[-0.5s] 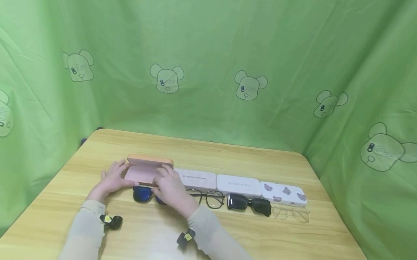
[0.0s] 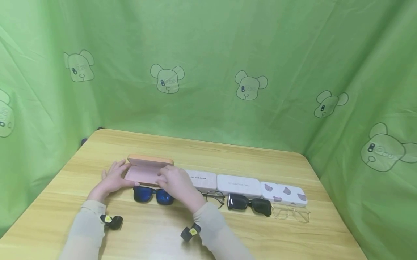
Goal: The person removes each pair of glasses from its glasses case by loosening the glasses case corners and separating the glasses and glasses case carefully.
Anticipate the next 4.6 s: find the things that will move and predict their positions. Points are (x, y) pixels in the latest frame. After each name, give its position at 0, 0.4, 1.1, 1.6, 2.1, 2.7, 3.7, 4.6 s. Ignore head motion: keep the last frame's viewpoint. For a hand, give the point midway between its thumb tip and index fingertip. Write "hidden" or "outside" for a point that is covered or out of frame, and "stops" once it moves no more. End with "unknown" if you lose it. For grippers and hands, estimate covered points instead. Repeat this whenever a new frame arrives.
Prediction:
right hand: (169, 176) (171, 171) (167, 158) (166, 151) (167, 153) (166, 156) (164, 166) (164, 173)

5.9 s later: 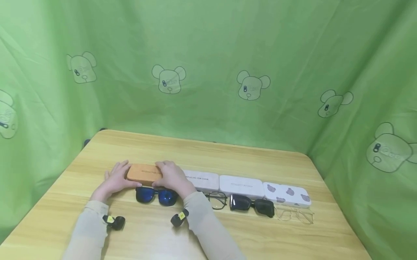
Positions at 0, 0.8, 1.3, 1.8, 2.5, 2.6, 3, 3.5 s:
left hand: (149, 173) (149, 174) (149, 173) (146, 167) (154, 147) (158, 143) (168, 130) (173, 131)
right hand: (165, 173) (179, 164) (199, 162) (223, 160) (250, 155) (254, 152) (261, 146) (261, 147)

